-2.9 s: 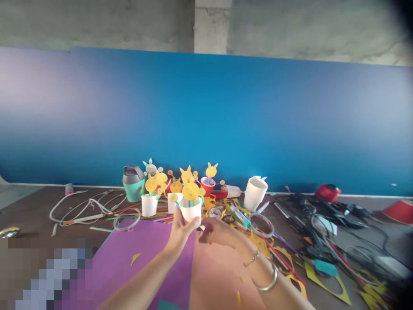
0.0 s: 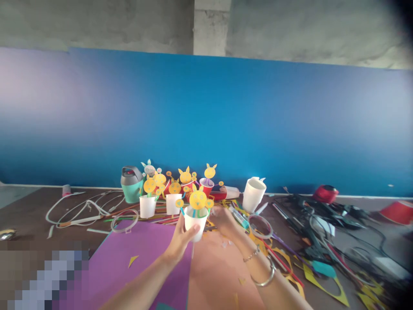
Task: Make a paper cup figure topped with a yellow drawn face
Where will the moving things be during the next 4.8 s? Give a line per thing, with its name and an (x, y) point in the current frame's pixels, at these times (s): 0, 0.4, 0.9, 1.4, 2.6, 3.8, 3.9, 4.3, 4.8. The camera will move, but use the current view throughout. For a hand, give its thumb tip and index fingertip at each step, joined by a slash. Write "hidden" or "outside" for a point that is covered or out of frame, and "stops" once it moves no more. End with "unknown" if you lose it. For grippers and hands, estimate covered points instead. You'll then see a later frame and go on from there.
white paper cup figure with yellow face: (196, 219) (203, 220) (198, 219) (197, 218) (199, 222) (200, 234) stops
white marker with teal end: hidden (225, 201) (226, 203) (225, 201) (235, 216) (237, 209) (235, 209) (229, 210) (230, 212)
left hand: (198, 224)/(194, 207) (209, 233)/(205, 210) (204, 227)/(202, 213) (203, 227)/(201, 211) (202, 229)/(197, 207) (196, 214)/(200, 208) stops
right hand: (207, 214)/(208, 216) (211, 206)/(216, 190) (211, 206)/(215, 192) (214, 203)/(216, 195) (232, 192)/(224, 186) (221, 198)/(219, 201) (218, 203)/(219, 205) (212, 205)/(214, 211) (213, 204)/(214, 208)

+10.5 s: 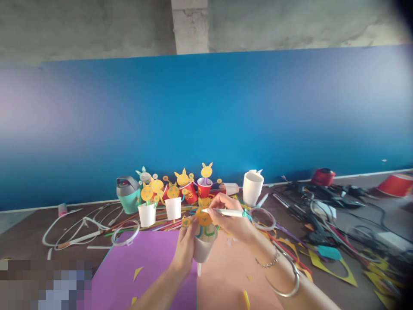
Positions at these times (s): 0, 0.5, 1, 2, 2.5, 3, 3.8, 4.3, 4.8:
white paper cup figure with yellow face: (204, 239) (204, 239) (204, 240) (206, 235) (193, 220) (185, 214) stops
white marker with teal end: (225, 212) (225, 212) (222, 214) (220, 208) (219, 206) (201, 236) (207, 247) (198, 245) (198, 245)
left hand: (196, 217)/(201, 212) (196, 217)/(200, 211) (198, 218)/(200, 211) (206, 234)/(206, 209) (194, 217)/(189, 201) (184, 212)/(184, 201) (179, 209)/(180, 201) (181, 210)/(181, 201) (180, 206)/(182, 200)
right hand: (209, 210)/(213, 212) (208, 210)/(212, 212) (206, 212)/(209, 215) (210, 209)/(210, 197) (212, 207)/(211, 199) (204, 237)/(201, 238) (217, 242)/(201, 231) (233, 225)/(223, 214) unknown

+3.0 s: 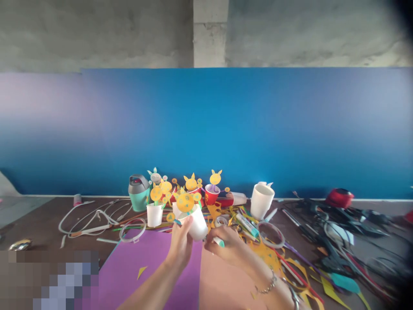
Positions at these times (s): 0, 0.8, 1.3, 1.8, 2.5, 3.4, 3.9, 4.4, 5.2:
white paper cup figure with yellow face: (193, 219) (188, 217) (189, 216) (190, 217) (198, 223) (200, 225) stops
white marker with teal end: (218, 241) (218, 255) (214, 253) stops
black-handled scissors: hidden hidden (227, 235) (223, 241) (217, 253) stops
left hand: (192, 216)/(193, 205) (187, 213)/(188, 205) (190, 213)/(189, 204) (188, 210)/(190, 204) (199, 220)/(199, 207) (201, 222)/(202, 209) stops
right hand: (210, 244)/(207, 245) (222, 251)/(206, 237) (239, 236)/(229, 223) unknown

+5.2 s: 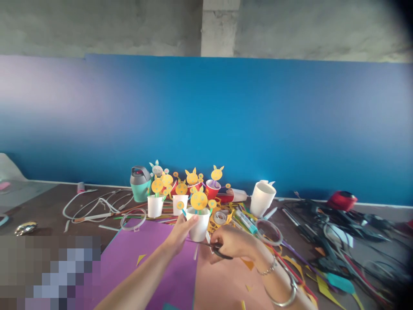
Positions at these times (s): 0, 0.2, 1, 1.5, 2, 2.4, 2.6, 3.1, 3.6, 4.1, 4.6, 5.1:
white paper cup figure with yellow face: (199, 220) (198, 219) (176, 177) (179, 183) (175, 184) stops
black-handled scissors: (215, 247) (215, 247) (231, 235) (233, 237) (232, 241) (233, 243) (233, 242) (233, 242) (233, 242) (233, 242) (228, 238) (233, 236)
plain white paper cup: (265, 190) (265, 190) (265, 190) (265, 190) (265, 190) (265, 190) (265, 190) (262, 188) (267, 181) (210, 214) (199, 213) (199, 215)
left hand: (199, 215)/(201, 206) (198, 214)/(200, 205) (179, 178)/(168, 176) (180, 179)/(163, 173) (178, 180)/(161, 168) (201, 213)/(198, 216) (213, 237)/(212, 241) (211, 236)/(209, 241) (212, 235)/(209, 237) (213, 226)/(206, 209) (205, 223)/(198, 209) (203, 221)/(198, 211)
right hand: (213, 264)/(218, 255) (212, 265)/(217, 257) (237, 235)/(233, 230) (238, 240)/(234, 234) (235, 245)/(232, 239) (236, 244)/(232, 238) (251, 202)/(244, 202) (270, 194)/(261, 191) (274, 181)/(272, 180) (224, 214)/(217, 211) (234, 236)/(224, 222) (227, 229)/(230, 211)

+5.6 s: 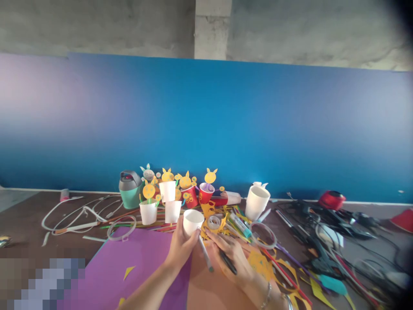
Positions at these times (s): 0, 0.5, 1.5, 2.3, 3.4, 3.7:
left hand: (198, 228)/(193, 217) (197, 229)/(191, 216) (197, 229)/(190, 213) (195, 228)/(195, 229) stops

